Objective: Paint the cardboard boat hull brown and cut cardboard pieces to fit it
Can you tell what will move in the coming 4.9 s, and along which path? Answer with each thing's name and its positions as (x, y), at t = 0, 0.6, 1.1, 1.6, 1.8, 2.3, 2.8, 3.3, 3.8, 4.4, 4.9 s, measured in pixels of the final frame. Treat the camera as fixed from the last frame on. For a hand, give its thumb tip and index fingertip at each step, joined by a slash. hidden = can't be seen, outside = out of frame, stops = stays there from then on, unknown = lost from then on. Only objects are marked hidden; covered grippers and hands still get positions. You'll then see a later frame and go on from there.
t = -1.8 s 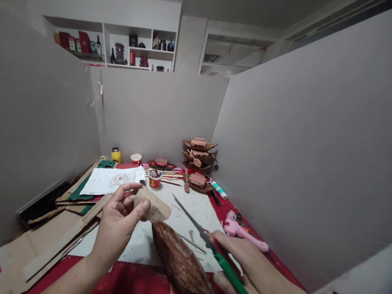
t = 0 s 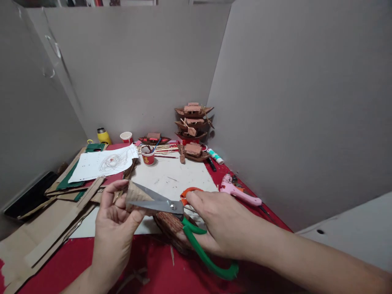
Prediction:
scissors with green and orange handles: (176, 207) (199, 200) (200, 208) (212, 208) (208, 206) (192, 201) (177, 215) (178, 219) (180, 221) (181, 226) (180, 226)
rounded cardboard piece: (138, 197) (165, 208) (164, 221) (167, 232) (169, 234) (153, 230) (137, 236) (140, 242) (144, 246) (143, 248) (144, 253)
left hand: (148, 202)/(127, 182) (168, 201)/(149, 175) (178, 207)/(177, 211) (174, 212)/(174, 220) (174, 210)/(175, 223) (155, 213)/(160, 214) (144, 228)/(150, 224) (142, 233)/(146, 230) (141, 231)/(146, 232) (142, 233)/(146, 234) (141, 236)/(140, 229)
right hand: (183, 230)/(193, 217) (174, 217)/(176, 196) (179, 212)/(178, 203) (184, 214)/(186, 208) (184, 217)/(187, 211) (190, 223)/(192, 201) (181, 242)/(186, 208) (181, 248)/(191, 215) (184, 252)/(197, 223) (183, 257)/(197, 229) (183, 259)/(197, 228)

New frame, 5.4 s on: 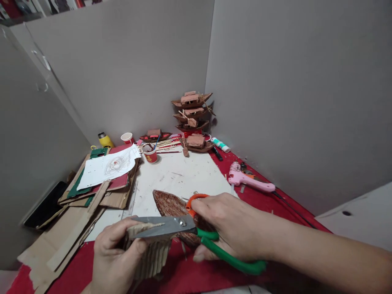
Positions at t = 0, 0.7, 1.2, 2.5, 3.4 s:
scissors with green and orange handles: (185, 223) (185, 228) (185, 227) (198, 191) (229, 174)
rounded cardboard piece: (149, 253) (149, 254) (150, 253) (159, 216) (181, 196)
brown painted cardboard boat hull: (174, 210) (174, 210) (174, 210) (174, 210) (196, 230)
left hand: (147, 232)/(148, 233) (148, 236)/(147, 233) (148, 235)/(147, 230) (153, 220)/(154, 212) (155, 208)/(166, 214)
right hand: (191, 261)/(202, 226) (190, 263)/(201, 229) (189, 262)/(202, 229) (184, 208)/(189, 224) (200, 189)/(204, 189)

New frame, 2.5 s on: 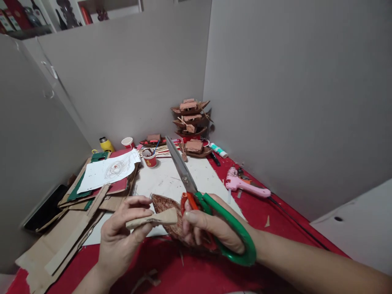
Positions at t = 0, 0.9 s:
scissors with green and orange handles: (194, 194) (223, 179)
rounded cardboard piece: (156, 218) (178, 199)
brown painted cardboard boat hull: (173, 222) (193, 233)
left hand: (151, 222)/(152, 214) (153, 210)/(164, 216)
right hand: (180, 210)/(185, 227) (196, 193)/(200, 193)

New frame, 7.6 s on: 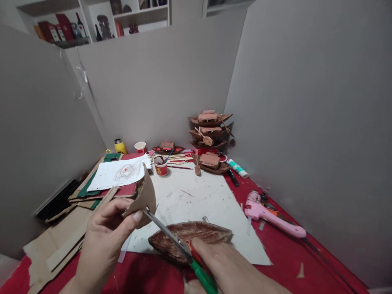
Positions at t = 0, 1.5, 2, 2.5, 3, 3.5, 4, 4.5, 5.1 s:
scissors with green and orange handles: hidden (187, 244) (186, 241) (187, 243) (188, 243) (192, 244) (195, 242) (177, 245) (174, 243)
rounded cardboard piece: (144, 198) (149, 200) (149, 201) (150, 204) (151, 206) (150, 205) (130, 192) (125, 190) (122, 189)
left hand: (139, 212)/(135, 210) (143, 207)/(137, 209) (142, 207)/(137, 200) (141, 209)/(140, 201) (142, 206)/(137, 222) (141, 209)/(137, 229) (123, 199)/(129, 203) (119, 201)/(127, 204) (115, 199)/(124, 194)

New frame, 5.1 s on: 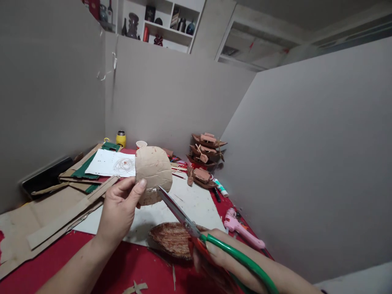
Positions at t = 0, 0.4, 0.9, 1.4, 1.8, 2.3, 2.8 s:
scissors with green and orange handles: (193, 229) (192, 230) (193, 229) (195, 231) (198, 233) (202, 235) (204, 236)
rounded cardboard piece: (154, 174) (154, 178) (157, 179) (161, 182) (163, 185) (165, 191) (164, 194)
left hand: (149, 181)/(151, 179) (150, 180)/(153, 179) (153, 182)/(154, 180) (155, 184)/(158, 182) (157, 186)/(156, 193) (162, 194)/(164, 197) (160, 197)/(159, 207)
right hand: (203, 241)/(202, 277) (203, 236)/(200, 276) (202, 234)/(203, 279) (201, 243)/(215, 272) (208, 252)/(216, 269) (215, 252)/(221, 265) (213, 257)/(228, 262)

